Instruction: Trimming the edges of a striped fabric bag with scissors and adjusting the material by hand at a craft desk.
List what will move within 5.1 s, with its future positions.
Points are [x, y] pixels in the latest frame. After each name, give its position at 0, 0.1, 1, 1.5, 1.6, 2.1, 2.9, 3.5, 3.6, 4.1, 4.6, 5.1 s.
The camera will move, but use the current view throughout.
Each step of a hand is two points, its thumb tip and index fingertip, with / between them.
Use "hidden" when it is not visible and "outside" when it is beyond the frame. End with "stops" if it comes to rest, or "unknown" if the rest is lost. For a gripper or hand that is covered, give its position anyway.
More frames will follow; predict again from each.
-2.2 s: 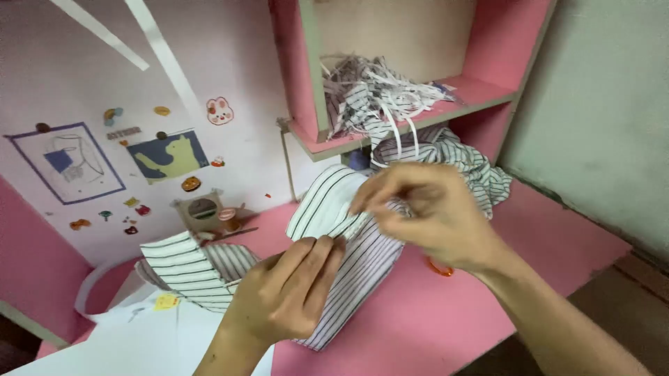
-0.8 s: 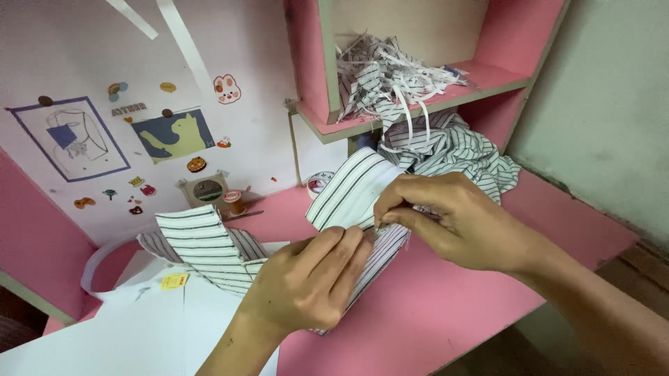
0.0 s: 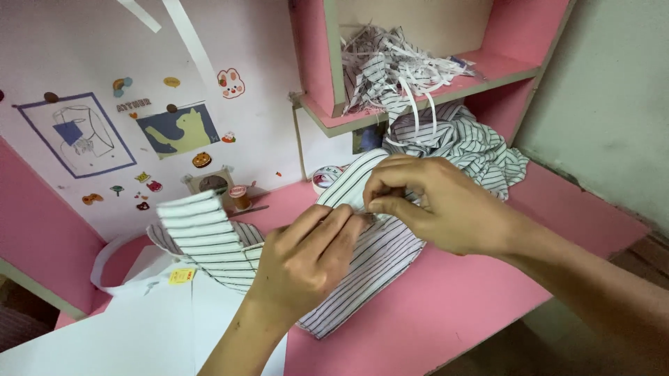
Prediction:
striped fabric bag: [353, 266] [353, 268] [326, 303] [330, 306] [328, 305] [326, 308] [304, 280] [269, 258] [266, 259] [288, 271] [281, 277] [287, 283]
sewing needle with white thread: hidden hidden [419, 144] hidden hidden hidden [361, 233] hidden hidden hidden [300, 206] [331, 230]
left hand: [356, 212]/[354, 222] [358, 212]/[353, 220] [335, 239]/[347, 238] [336, 230]/[349, 223] [337, 230]/[350, 225] [332, 232]/[344, 230] [302, 204]/[307, 221] [247, 179]/[249, 192] [250, 179]/[250, 185] [275, 193]/[280, 190] [280, 192]/[287, 189] [292, 195]/[291, 193]
right hand: [369, 204]/[366, 211] [365, 204]/[365, 211] [431, 139]/[433, 136] [372, 193]/[351, 187] [364, 209]/[338, 207] [359, 230]/[330, 216] [377, 230]/[373, 230] [377, 310]/[378, 308] [378, 295]/[382, 294] [350, 190]/[343, 186] [305, 212]/[297, 206] [335, 239]/[332, 232]

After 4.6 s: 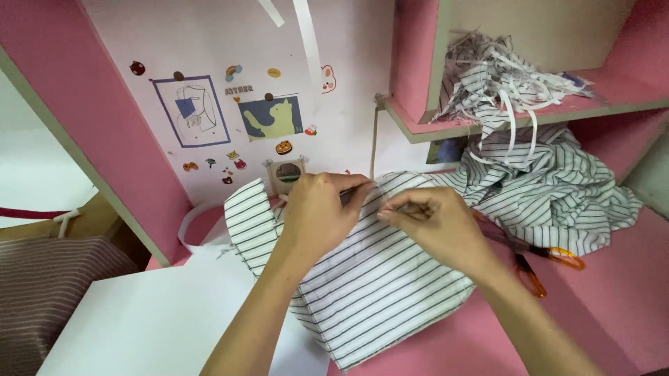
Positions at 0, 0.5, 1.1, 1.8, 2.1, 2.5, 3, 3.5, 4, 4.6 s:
striped fabric bag: [350, 272] [355, 278] [375, 295] [385, 316] [380, 310] [384, 310] [384, 312] [386, 330] [402, 305] [423, 309]
sewing needle with white thread: [380, 207] [407, 236] [500, 229] [443, 239] [439, 243] [441, 248] [440, 245] [449, 240] [453, 230] [475, 244]
left hand: [363, 189]/[370, 188] [376, 194]/[372, 192] [392, 219]/[393, 223] [419, 240]/[421, 236] [417, 243]/[423, 230] [423, 246]/[428, 233] [423, 249]/[431, 238] [433, 253]/[432, 262] [433, 231]/[438, 231] [454, 244]/[453, 234]
right hand: [385, 213]/[377, 205] [411, 246]/[406, 239] [513, 234]/[505, 221] [455, 246]/[442, 248] [450, 253]/[432, 252] [452, 256]/[433, 252] [452, 256]/[434, 251] [463, 256]/[443, 252] [462, 242]/[442, 235] [487, 255]/[464, 228]

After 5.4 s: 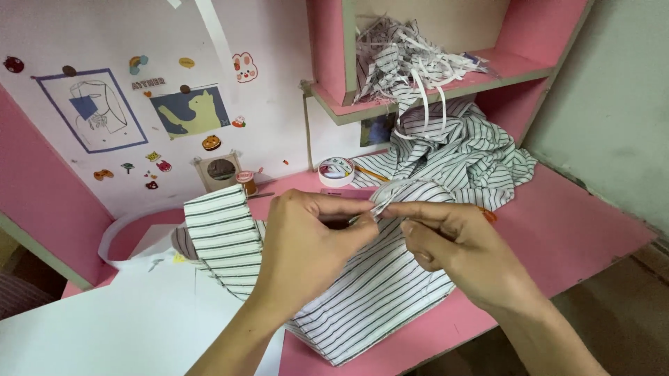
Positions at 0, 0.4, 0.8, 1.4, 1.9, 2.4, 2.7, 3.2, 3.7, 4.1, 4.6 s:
striped fabric bag: [345, 287] [359, 290] [375, 295] [352, 284] [342, 290] [342, 288] [341, 291] [336, 297] [337, 295] [339, 296] [327, 276]
left hand: [370, 222]/[380, 209] [379, 225]/[387, 209] [395, 222]/[392, 214] [367, 209]/[367, 193] [353, 207]/[364, 205] [350, 208]/[365, 205] [353, 209]/[361, 213] [370, 216]/[373, 220] [367, 217]/[376, 199] [366, 211]/[383, 214] [333, 198]/[343, 194]
right hand: [402, 226]/[377, 213] [408, 219]/[387, 221] [399, 212]/[395, 229] [397, 213]/[372, 207] [390, 218]/[373, 214] [385, 220]/[371, 212] [384, 218]/[373, 213] [382, 209]/[371, 218] [387, 218]/[376, 221] [391, 208]/[380, 217] [461, 190]/[454, 185]

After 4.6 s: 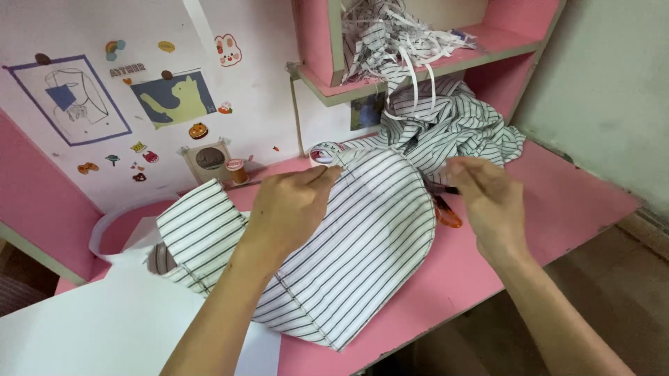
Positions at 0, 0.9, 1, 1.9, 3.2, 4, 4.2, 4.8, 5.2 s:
striped fabric bag: [324, 256] [302, 270] [300, 278] [295, 277] [313, 288] [314, 287] [315, 276] [293, 258] [293, 253]
sewing needle with white thread: hidden hidden hidden hidden [373, 221] [376, 186] [398, 181] [454, 185] hidden
left hand: [326, 178]/[336, 174] [317, 191]/[341, 187] [314, 198]/[338, 194] [311, 208]/[332, 200] [324, 220]/[332, 233] [338, 217]/[355, 225] [337, 210]/[347, 216] [308, 198]/[310, 188] [301, 185]/[307, 177]
right hand: [453, 165]/[446, 160] [458, 138]/[454, 141] [471, 156]/[463, 155] [435, 180]/[433, 179] [374, 223]/[380, 227] [391, 185]/[383, 187] [405, 185]/[400, 185] [459, 187]/[465, 189] [493, 173]/[492, 152]

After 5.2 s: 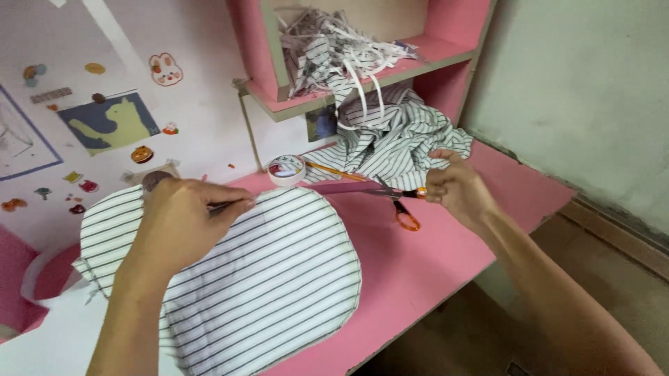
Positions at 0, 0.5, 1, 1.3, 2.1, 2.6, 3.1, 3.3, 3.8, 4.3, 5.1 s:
striped fabric bag: [240, 277] [245, 284] [248, 292] [252, 289] [260, 296] [273, 287] [274, 294] [280, 299] [294, 287] [300, 298] [301, 291]
sewing needle with white thread: hidden hidden hidden hidden [308, 216] [337, 186] [322, 206] [302, 216] [325, 202] [323, 211] [360, 179]
left hand: [245, 206]/[250, 197] [251, 210]/[258, 185] [265, 215]/[275, 190] [260, 215]/[275, 199] [281, 227]/[286, 191] [286, 215]/[291, 191] [281, 216]/[292, 208] [281, 219]/[296, 216] [305, 211]/[313, 203] [300, 220]/[313, 217] [301, 219]/[307, 213]
right hand: [435, 177]/[434, 156] [314, 178]/[314, 172] [281, 205]/[274, 205] [295, 200]/[283, 202] [312, 212]/[294, 209] [356, 203]/[327, 182] [330, 211]/[316, 207] [309, 220]/[299, 214] [337, 205]/[327, 196] [333, 212]/[320, 204] [374, 180]/[366, 173]

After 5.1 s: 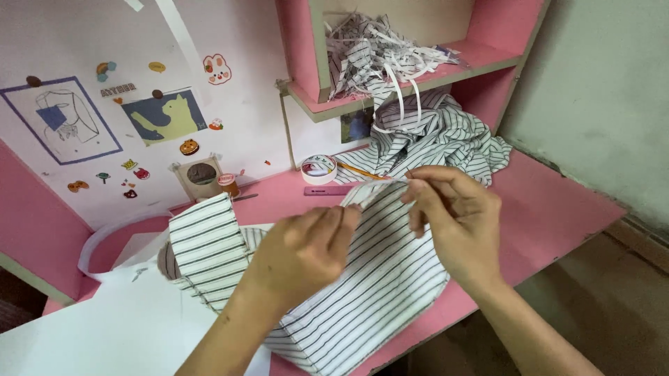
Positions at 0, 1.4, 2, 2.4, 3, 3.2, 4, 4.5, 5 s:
sewing needle with white thread: [402, 181] [371, 221] [371, 221] [372, 220] [375, 220] stops
left hand: [343, 216]/[350, 210] [354, 211]/[357, 203] [354, 215]/[359, 205] [357, 219]/[361, 206] [363, 226]/[361, 214] [366, 228]/[360, 213] [356, 237]/[362, 219] [360, 242]/[366, 228] [359, 247]/[367, 228]
right hand: [417, 182]/[410, 175] [383, 226]/[365, 215] [382, 228]/[367, 217] [381, 226]/[366, 214] [377, 213]/[369, 215] [383, 227]/[377, 220] [436, 200]/[437, 206] [373, 209]/[367, 210] [375, 210]/[375, 215]

